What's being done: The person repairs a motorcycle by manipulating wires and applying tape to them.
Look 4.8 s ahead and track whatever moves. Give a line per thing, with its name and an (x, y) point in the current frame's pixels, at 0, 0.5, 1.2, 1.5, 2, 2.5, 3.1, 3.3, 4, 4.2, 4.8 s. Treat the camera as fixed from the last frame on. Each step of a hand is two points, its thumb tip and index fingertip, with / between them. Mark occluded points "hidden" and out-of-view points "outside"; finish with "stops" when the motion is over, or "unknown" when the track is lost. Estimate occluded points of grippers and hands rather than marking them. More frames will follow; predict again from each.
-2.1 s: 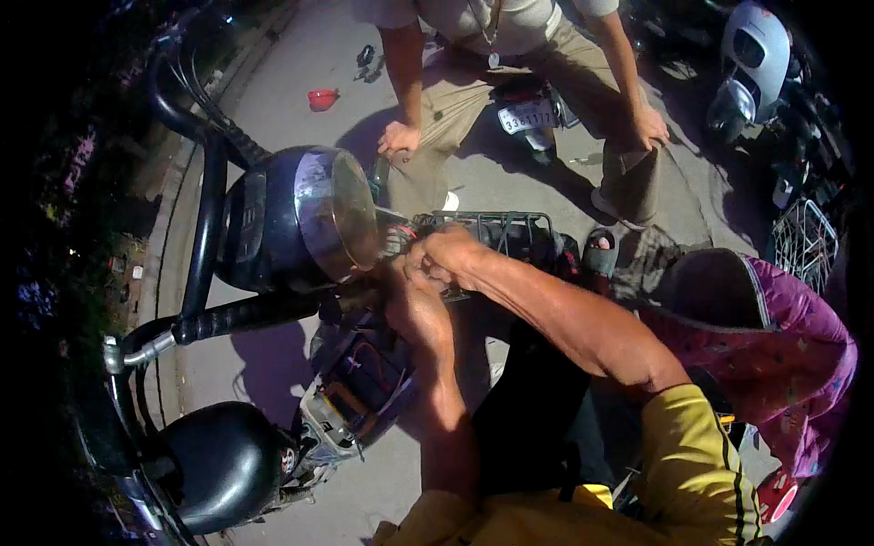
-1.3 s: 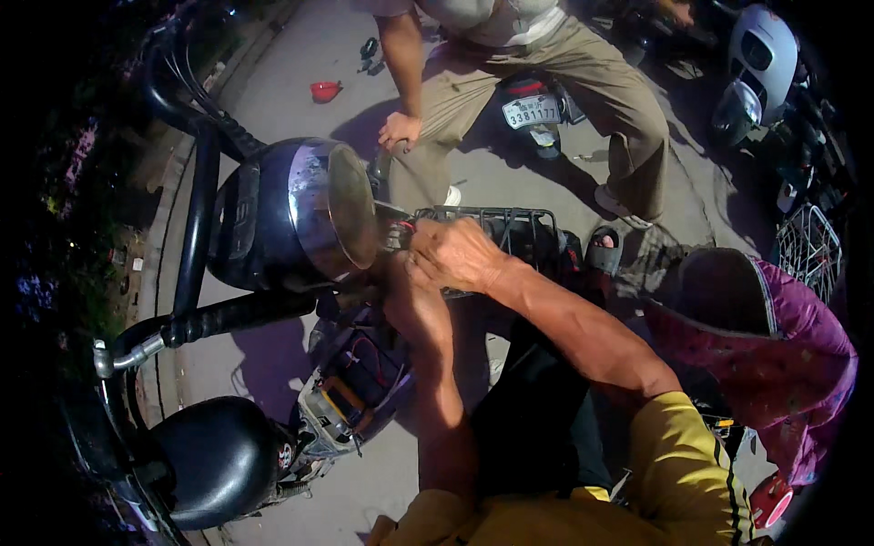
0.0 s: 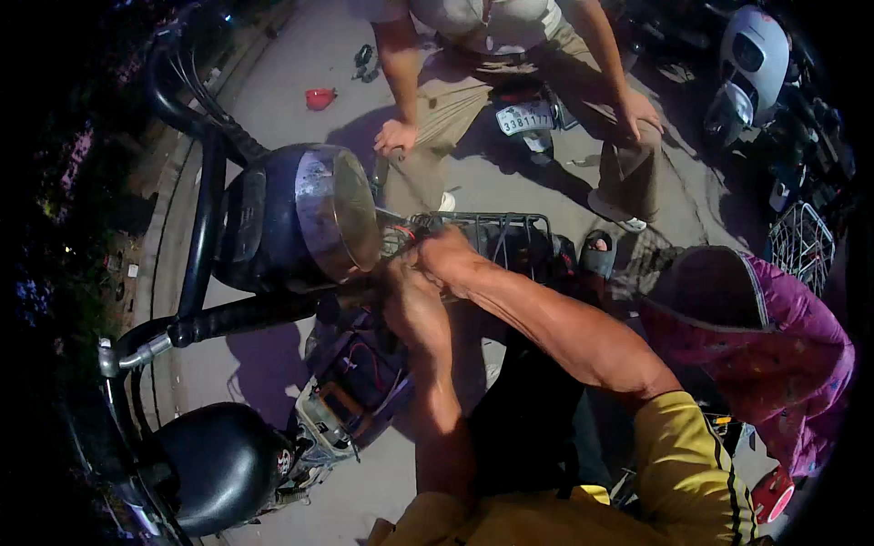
bundle of motorcycle wires: (404, 246) (407, 253) (404, 251) (413, 262) (407, 245) (396, 244) (406, 254) (402, 251) (398, 248) (400, 247) (405, 252)
right hand: (410, 258)/(414, 267) (424, 264)/(420, 254) (402, 261)/(405, 265) (420, 260)/(418, 254) (420, 266)/(410, 252) (410, 259)/(415, 260) (426, 252)/(415, 244) (429, 259)/(415, 250) (408, 268)/(416, 253) (404, 259)/(412, 267) (420, 266)/(420, 253)

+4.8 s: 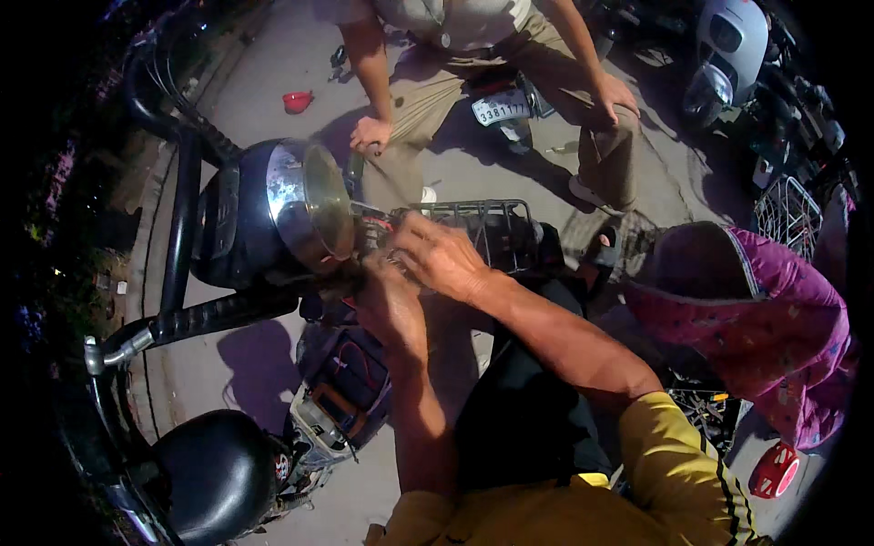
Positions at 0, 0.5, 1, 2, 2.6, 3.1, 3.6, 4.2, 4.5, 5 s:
bundle of motorcycle wires: (385, 246) (379, 241) (387, 243) (359, 242) (358, 243) (364, 256) (385, 246) stops
left hand: (388, 261)/(380, 255) (393, 266)/(382, 259) (391, 264)/(377, 254) (383, 262)/(360, 252) (378, 264)/(358, 253) (375, 283)/(359, 270) (387, 262)/(380, 257) (392, 263)/(383, 256) (390, 263)/(384, 254) (390, 271)/(373, 255)
right hand: (401, 259)/(400, 246) (387, 250)/(402, 251) (405, 243)/(403, 238) (374, 251)/(381, 238) (373, 247)/(384, 248) (382, 264)/(383, 256) (404, 251)/(398, 242) (398, 254)/(399, 246) (393, 259)/(398, 248) (386, 242)/(384, 253)

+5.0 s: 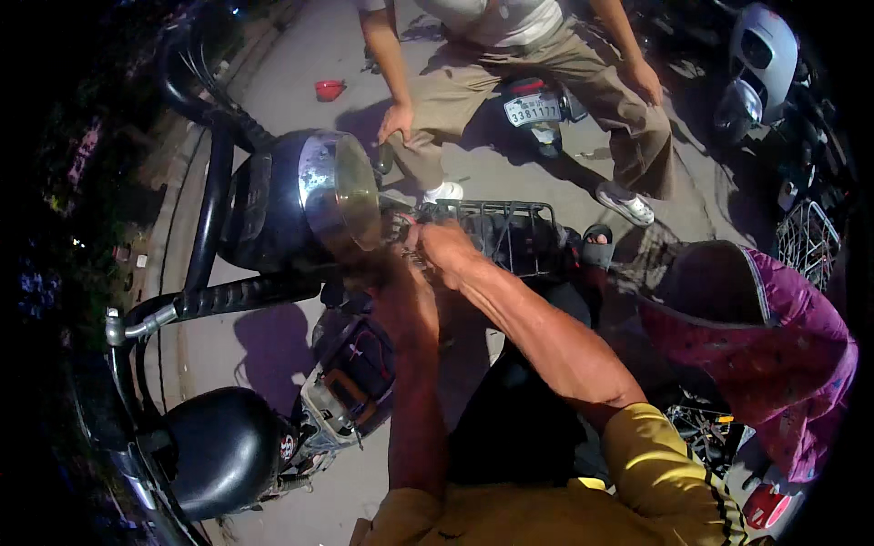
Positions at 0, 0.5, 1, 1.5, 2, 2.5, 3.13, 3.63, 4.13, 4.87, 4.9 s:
bundle of motorcycle wires: (406, 239) (413, 243) (406, 239) (406, 242) (406, 245) (401, 246) (410, 246) (420, 236) (430, 233) stops
left hand: (412, 264)/(397, 247) (412, 259)/(396, 242) (413, 258)/(399, 243) (412, 259)/(393, 244) (396, 285)/(387, 267) (395, 263)/(391, 253) (394, 244)/(391, 237) (409, 231)/(403, 229) (407, 217)/(401, 217) (408, 239)/(397, 238) (407, 239)/(396, 238)
right hand: (411, 236)/(408, 246) (430, 244)/(424, 234) (415, 244)/(420, 239) (406, 240)/(411, 246) (419, 255)/(423, 233) (420, 253)/(417, 240) (415, 255)/(411, 232) (426, 253)/(421, 234) (591, 231)/(575, 191) (647, 329)/(627, 252) (642, 324)/(620, 250)

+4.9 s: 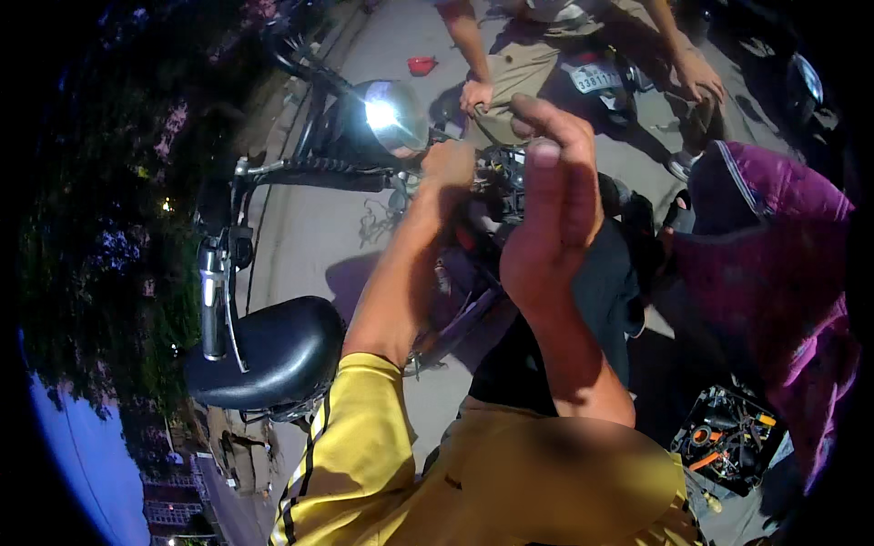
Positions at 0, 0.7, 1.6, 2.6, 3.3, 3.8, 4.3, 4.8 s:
bundle of motorcycle wires: (489, 171) (482, 175) (464, 161) stops
left hand: (468, 174)/(460, 174) (465, 176)/(457, 174) (457, 173)/(456, 168) (454, 174)/(460, 165) (449, 179)/(452, 173) stops
right hand: (544, 149)/(524, 105) (511, 178)/(513, 174) (465, 179)/(464, 172) (459, 181)/(460, 181) (461, 186)/(462, 179) (457, 188)/(458, 180) (455, 186)/(461, 182) (461, 183)/(464, 177)

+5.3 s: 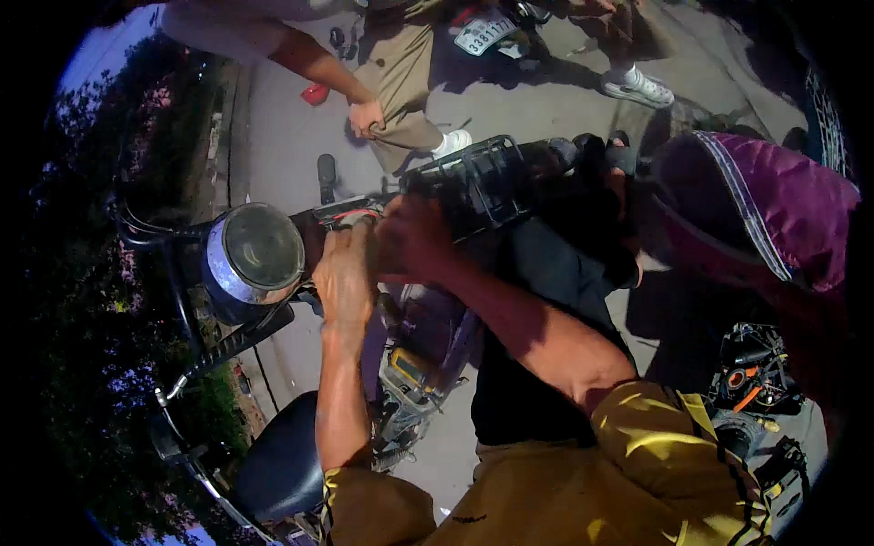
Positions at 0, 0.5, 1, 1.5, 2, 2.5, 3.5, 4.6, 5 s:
roll of black electrical tape: (735, 379) (735, 379) (735, 379) (735, 379) (734, 370) (767, 474) hidden (637, 455) (628, 454)
bundle of motorcycle wires: (369, 220) (367, 223) (392, 246) (395, 219) (396, 237) (382, 232) (397, 217) (360, 244) (360, 244)
left hand: (365, 256)/(365, 235) (375, 247)/(374, 241) (381, 233)/(374, 224) (352, 204)/(352, 197) (358, 214)/(354, 220) (367, 222)/(364, 226) (381, 216)/(378, 214) (578, 429)/(583, 378) (599, 446)/(615, 429)
right hand: (381, 248)/(379, 236) (387, 248)/(379, 231) (413, 336)/(416, 321) (676, 393)/(685, 384) (727, 363)/(735, 357) (762, 466)/(780, 446) unknown

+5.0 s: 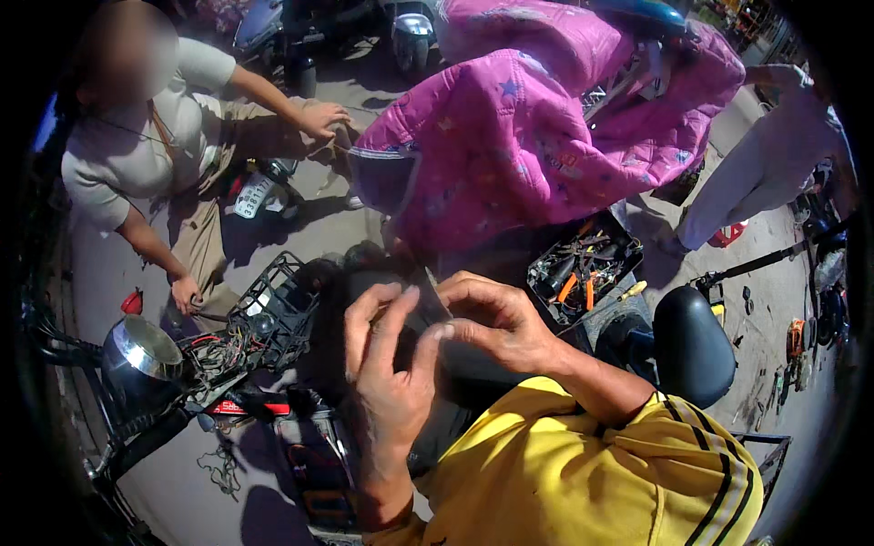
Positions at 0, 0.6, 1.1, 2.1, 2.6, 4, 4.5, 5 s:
roll of black electrical tape: (433, 296) (429, 295) (412, 299) (389, 325) (372, 302) (418, 317) (495, 343) (575, 284)
left hand: (432, 331)/(413, 295) (410, 328)/(404, 314) (413, 347)/(401, 341) (400, 372)/(391, 370) (393, 343)/(350, 336) (429, 359)/(428, 340) (480, 379)/(480, 371) (408, 358)/(387, 333)
right hand: (445, 334)/(433, 307) (441, 335)/(429, 306) (431, 335)/(424, 307) (409, 331)/(412, 318) (389, 322)/(391, 307) (438, 335)/(433, 319) (503, 338)/(504, 346) (570, 287)/(577, 260)

